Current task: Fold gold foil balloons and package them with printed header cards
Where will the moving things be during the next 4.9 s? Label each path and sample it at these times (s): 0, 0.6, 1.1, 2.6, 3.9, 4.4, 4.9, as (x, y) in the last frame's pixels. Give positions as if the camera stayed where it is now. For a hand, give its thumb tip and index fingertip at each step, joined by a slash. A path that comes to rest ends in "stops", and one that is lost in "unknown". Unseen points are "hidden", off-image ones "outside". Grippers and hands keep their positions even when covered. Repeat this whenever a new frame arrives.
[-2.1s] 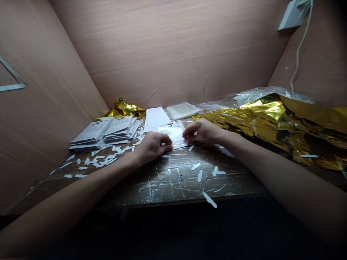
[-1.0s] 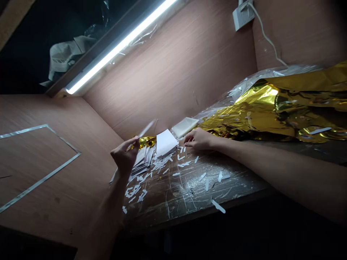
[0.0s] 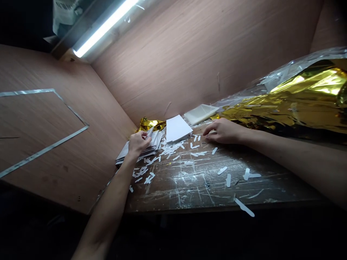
gold foil balloon: hidden hidden hidden hidden (283, 95) (228, 101) (201, 119)
left hand: (151, 137)/(149, 135) (147, 141)/(151, 140) (148, 143)/(150, 144) (162, 135)/(161, 132) (183, 145)/(186, 141) (179, 138)/(175, 120) (177, 139)/(184, 138)
right hand: (206, 139)/(204, 139) (205, 141)/(204, 141) (206, 141)/(204, 142) (229, 110)/(222, 112) (303, 108)/(296, 113) (212, 126)/(211, 132) unknown

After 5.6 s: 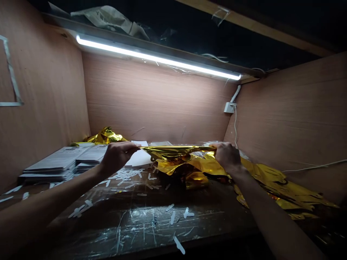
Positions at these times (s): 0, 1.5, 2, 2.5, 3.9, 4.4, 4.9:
gold foil balloon: (176, 156) (166, 179) (165, 192) (157, 190) (151, 172) (150, 175) (147, 174)
right hand: (217, 150)/(210, 146) (200, 173)/(195, 171) (195, 163)/(196, 162) unknown

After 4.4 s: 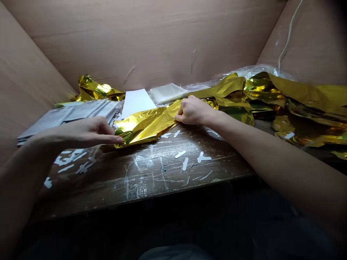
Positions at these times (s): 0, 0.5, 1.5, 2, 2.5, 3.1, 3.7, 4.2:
gold foil balloon: (149, 125) (145, 124) (159, 121) (159, 121) (158, 121) (150, 124) (164, 116) (166, 117)
left hand: (121, 142)/(97, 144) (90, 90)/(90, 95) (142, 156)/(153, 136) (140, 157)/(152, 135) (135, 154)/(143, 138) unknown
right hand: (175, 118)/(179, 115) (177, 119)/(176, 111) (178, 121)/(175, 110) (179, 120)/(177, 108) (180, 120)/(179, 108) (179, 121)/(179, 109) (179, 118)/(182, 111) (185, 111)/(195, 102)

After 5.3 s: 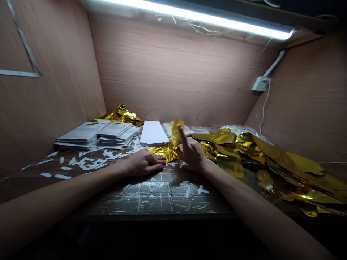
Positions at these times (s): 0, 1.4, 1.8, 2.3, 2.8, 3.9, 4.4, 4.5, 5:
gold foil balloon: (169, 147) (164, 150) (161, 155) (167, 154) (166, 154) (165, 152) (169, 153) (171, 152) (176, 156)
left hand: (162, 168)/(165, 169) (163, 167)/(156, 175) (156, 150)/(154, 152) (159, 161)/(160, 164) (155, 166)/(163, 161) (156, 156)/(154, 155) (172, 153)/(175, 142) (173, 152)/(174, 133) (173, 157)/(176, 160)
right hand: (178, 146)/(179, 126) (177, 154)/(169, 149) (177, 155)/(170, 153) (176, 145)/(169, 144) (174, 155)/(171, 154) (176, 158)/(169, 154) (177, 159)/(171, 158) (176, 160)/(171, 158) (177, 150)/(175, 145)

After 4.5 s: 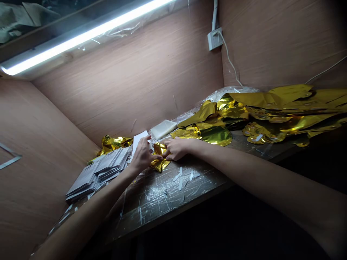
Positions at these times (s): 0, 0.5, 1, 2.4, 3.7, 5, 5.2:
gold foil balloon: (159, 157) (166, 157) (162, 159) (154, 164) (166, 137) (162, 169) (163, 168)
white printed header card: (139, 140) (139, 140) (139, 140) (139, 140) hidden (155, 152) (155, 152)
left hand: (161, 155)/(154, 138) (161, 161)/(167, 161) (157, 166)/(161, 167) (150, 166)/(152, 172) unknown
right hand: (166, 161)/(162, 161) (164, 152)/(163, 147) (160, 149)/(155, 145) (155, 164)/(152, 165) (166, 139)/(166, 136) (167, 167)/(163, 162) (166, 166)/(162, 161)

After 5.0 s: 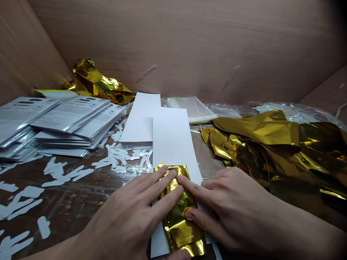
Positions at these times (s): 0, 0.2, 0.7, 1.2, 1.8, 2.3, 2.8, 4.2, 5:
white printed header card: (175, 159) (175, 159) (175, 159) (175, 159) (173, 158) (177, 161) (187, 216) (164, 168) (177, 174)
left hand: (176, 235)/(191, 189) (180, 253)/(194, 200) (187, 256)/(197, 192) (186, 249)/(188, 193) (184, 236)/(187, 191) (184, 241)/(186, 194) (175, 253)/(185, 232) (138, 146)/(142, 147) (133, 160)/(145, 152)
right hand: (189, 213)/(178, 182) (189, 209)/(177, 178) (190, 209)/(175, 179) (181, 180)/(176, 172) (179, 170)/(177, 163) (187, 159)/(183, 149) (191, 204)/(197, 185) (192, 189)/(198, 182) (212, 196)/(214, 182)

